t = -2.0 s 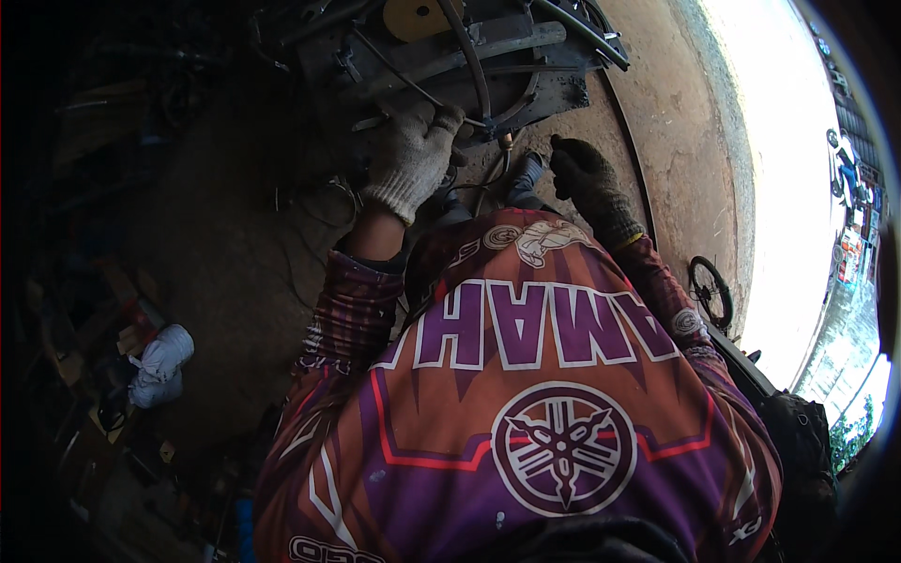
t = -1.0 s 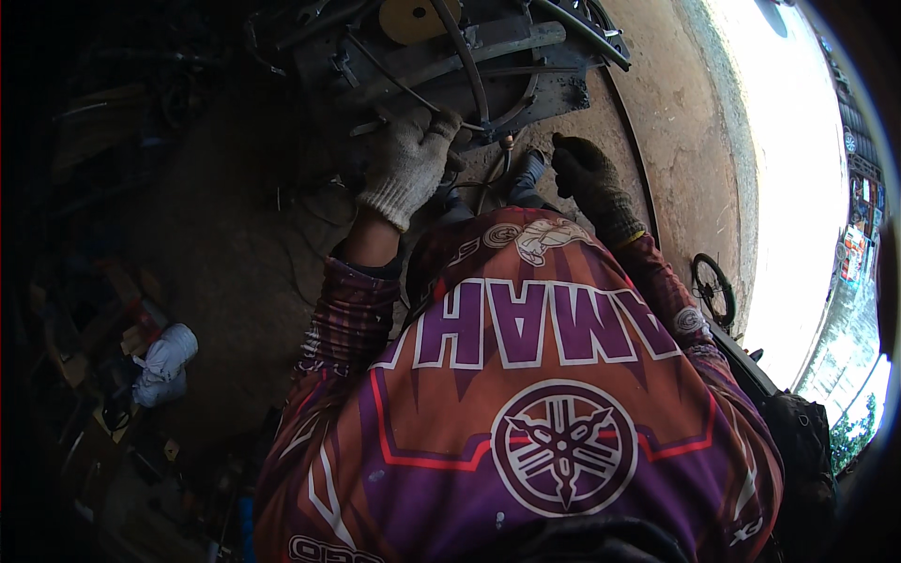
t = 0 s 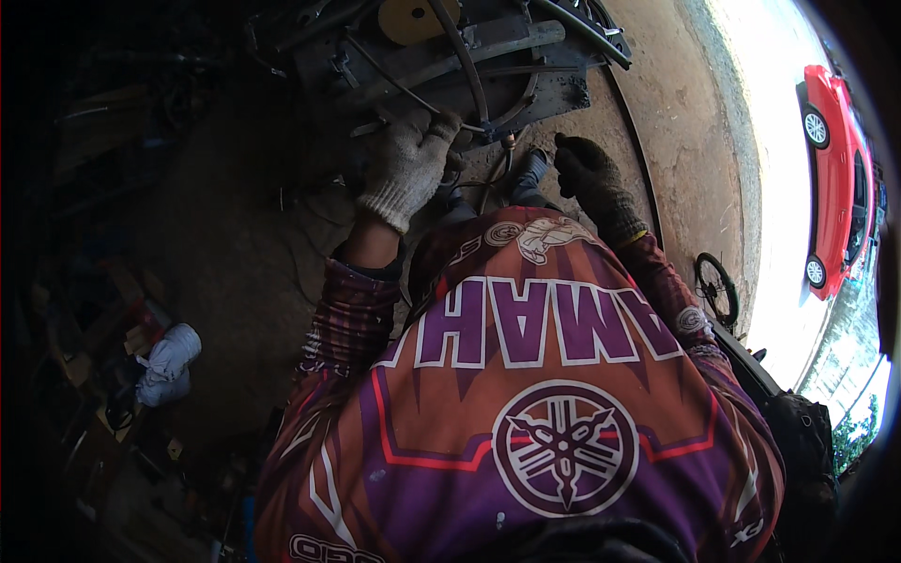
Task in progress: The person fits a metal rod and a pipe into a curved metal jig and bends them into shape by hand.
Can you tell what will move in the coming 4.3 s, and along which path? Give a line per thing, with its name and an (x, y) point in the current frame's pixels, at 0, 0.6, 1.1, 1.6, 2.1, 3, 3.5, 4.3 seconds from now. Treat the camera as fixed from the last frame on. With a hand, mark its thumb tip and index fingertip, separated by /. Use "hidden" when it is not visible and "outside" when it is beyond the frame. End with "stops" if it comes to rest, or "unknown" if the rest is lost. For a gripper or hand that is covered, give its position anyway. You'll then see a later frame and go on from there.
thin curved metal rod: (407, 93) (409, 90) (411, 91) (401, 86) (500, 65) (667, 43) outside outside
left hand: (454, 118)/(454, 128) (455, 115)/(457, 126) (456, 116)/(457, 127) (450, 113)/(451, 127) (503, 145)/(483, 148) (582, 137)/(571, 127) (606, 111)/(589, 99) (310, 4)/(296, 8)
right hand: (560, 152)/(556, 144) (560, 153)/(556, 145) (558, 155)/(554, 146) (557, 147)/(553, 138) (550, 136)/(538, 114) (661, 47)/(635, 49) (622, 7)/(577, 3) (554, 78)/(545, 60)

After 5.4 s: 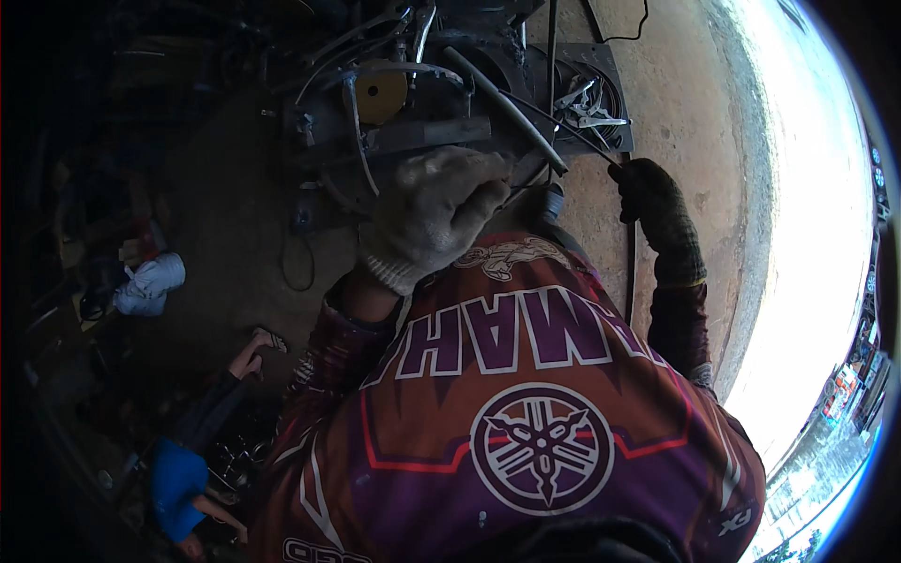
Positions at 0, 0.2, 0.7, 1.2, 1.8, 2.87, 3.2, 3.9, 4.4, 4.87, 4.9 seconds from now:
thin curved metal rod: (563, 125) (564, 100) (509, 73) (489, 59) (494, 63) (511, 69) (511, 69) (512, 66) stops
straight silver metal pipe: (508, 108) (508, 108) (508, 108) (508, 108) (508, 108) (508, 108) (508, 108) (508, 108) (485, 113) (494, 110) (498, 109)
left hand: (496, 180)/(496, 158) (555, 189)/(549, 177) (575, 182)/(569, 172) (548, 164)/(542, 155) (554, 172)/(549, 153) (564, 174)/(560, 143) (568, 170)/(564, 140) (501, 62)/(501, 59) (483, 65)/(503, 55) stops
right hand: (622, 170)/(615, 173) (622, 135)/(613, 138) (566, 110)/(548, 90) (545, 82)/(527, 75) (561, 83)/(543, 72) (576, 88)/(569, 81) (575, 88)/(564, 81) (538, 72)/(530, 55) (458, 187)/(440, 167) (496, 144)/(493, 102) (497, 143)/(494, 100)

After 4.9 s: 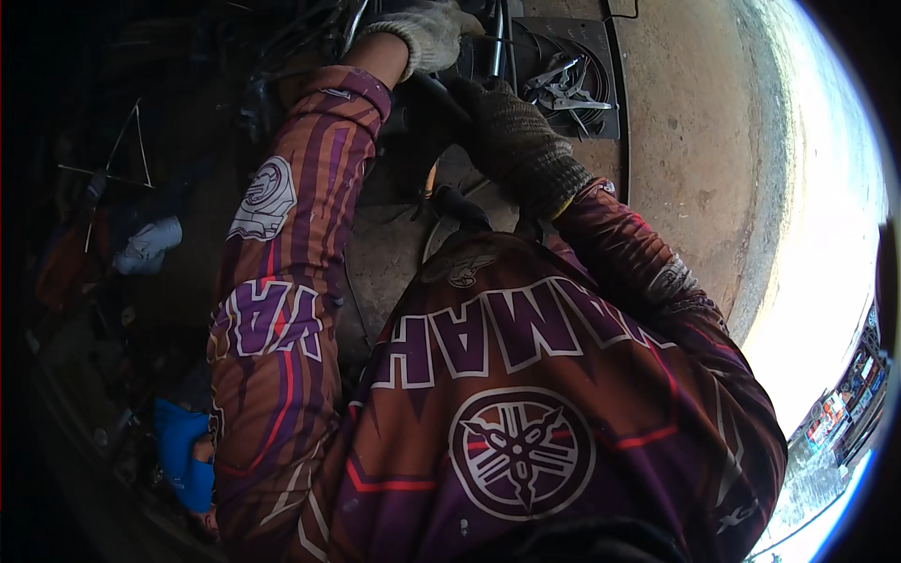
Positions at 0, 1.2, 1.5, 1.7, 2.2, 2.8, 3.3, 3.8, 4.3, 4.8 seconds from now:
thin curved metal rod: (486, 37) (483, 39) (493, 41) (497, 40) (490, 50) (487, 68) (493, 69) (497, 71) (496, 79) (500, 80)
straight silver metal pipe: (446, 99) (581, 84) (578, 84) (572, 76) (546, 83) (524, 119) (530, 120) (533, 122) (511, 137) (521, 134)
left hand: (447, 38)/(478, 30) (428, 76)/(471, 30) (425, 84)/(482, 29) (427, 73)/(494, 29) (431, 66)/(492, 38) (445, 71)/(485, 59) (456, 68)/(490, 57) (461, 70)/(499, 60) (468, 72)/(494, 66) (473, 67)/(495, 68)
right hand: (458, 130)/(458, 82) (608, 140)/(598, 117) (620, 117)/(615, 96) (616, 106)/(611, 86) (582, 118)/(572, 109) (540, 172)/(536, 160) (546, 171)/(543, 156) (543, 175)/(538, 164) (505, 193)/(500, 179) (523, 190)/(519, 177)

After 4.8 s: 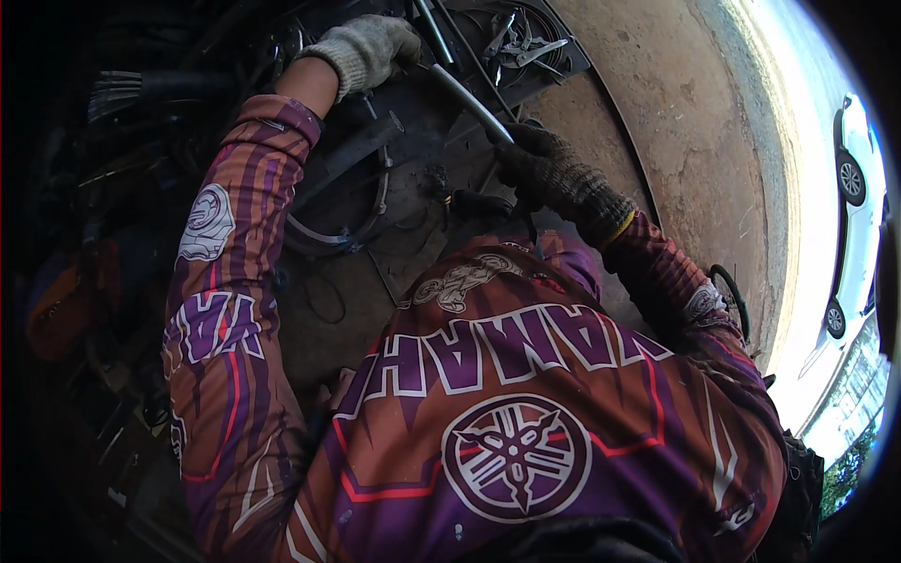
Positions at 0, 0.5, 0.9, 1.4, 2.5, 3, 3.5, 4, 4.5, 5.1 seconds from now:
straight silver metal pipe: (473, 104) (469, 92) (457, 93) (464, 91) (457, 102) (454, 110) (458, 110) (465, 104) (455, 107) (454, 107)
right hand: (498, 148)/(491, 142) (497, 125)/(493, 127) (485, 133)/(482, 126) (499, 131)/(484, 130) (481, 166)/(471, 140) (472, 155)/(468, 150) (468, 151)/(468, 134) (477, 157)/(470, 148) (462, 147)/(461, 148) (459, 152)/(451, 143)

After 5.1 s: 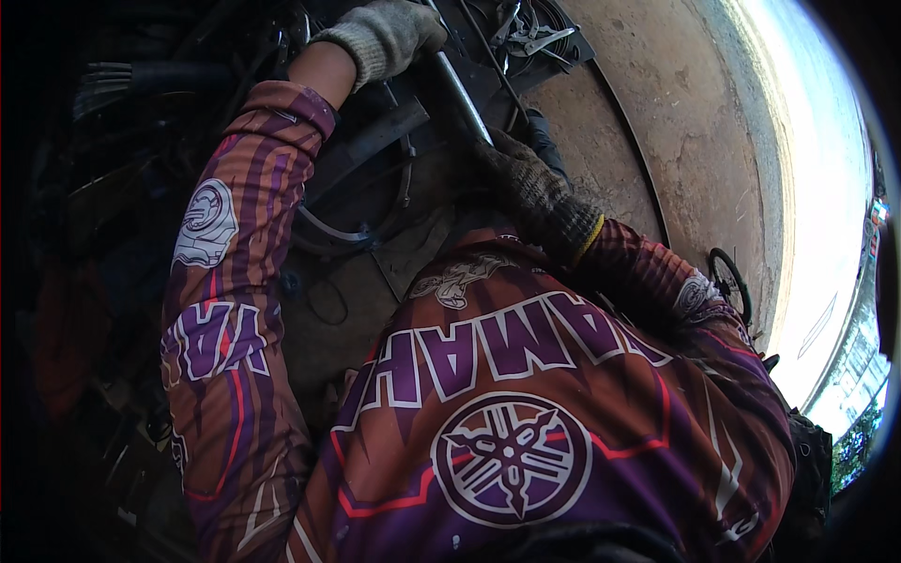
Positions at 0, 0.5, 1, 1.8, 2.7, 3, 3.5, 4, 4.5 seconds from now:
thin curved metal rod: hidden hidden hidden (422, 58) (423, 53) (424, 52) (405, 2) hidden hidden
straight silver metal pipe: (465, 99) (465, 104) (462, 107) (456, 106) (453, 105) (472, 95) (515, 44) (395, 22) (404, 22)
left hand: (409, 49)/(428, 47) (410, 52)/(427, 49) (407, 55)/(426, 50) (400, 51)/(421, 45) (404, 51)/(423, 46) (396, 54)/(415, 42) (369, 14)/outside (430, 71)/(422, 57) (472, 68)/(457, 61)
right hand: (472, 144)/(460, 136) (471, 150)/(462, 137) (465, 148)/(459, 129) (462, 150)/(455, 129) (458, 151)/(455, 127) (486, 139)/(477, 130) (518, 102)/(516, 95) (430, 60)/(440, 58) (438, 54)/(441, 70)

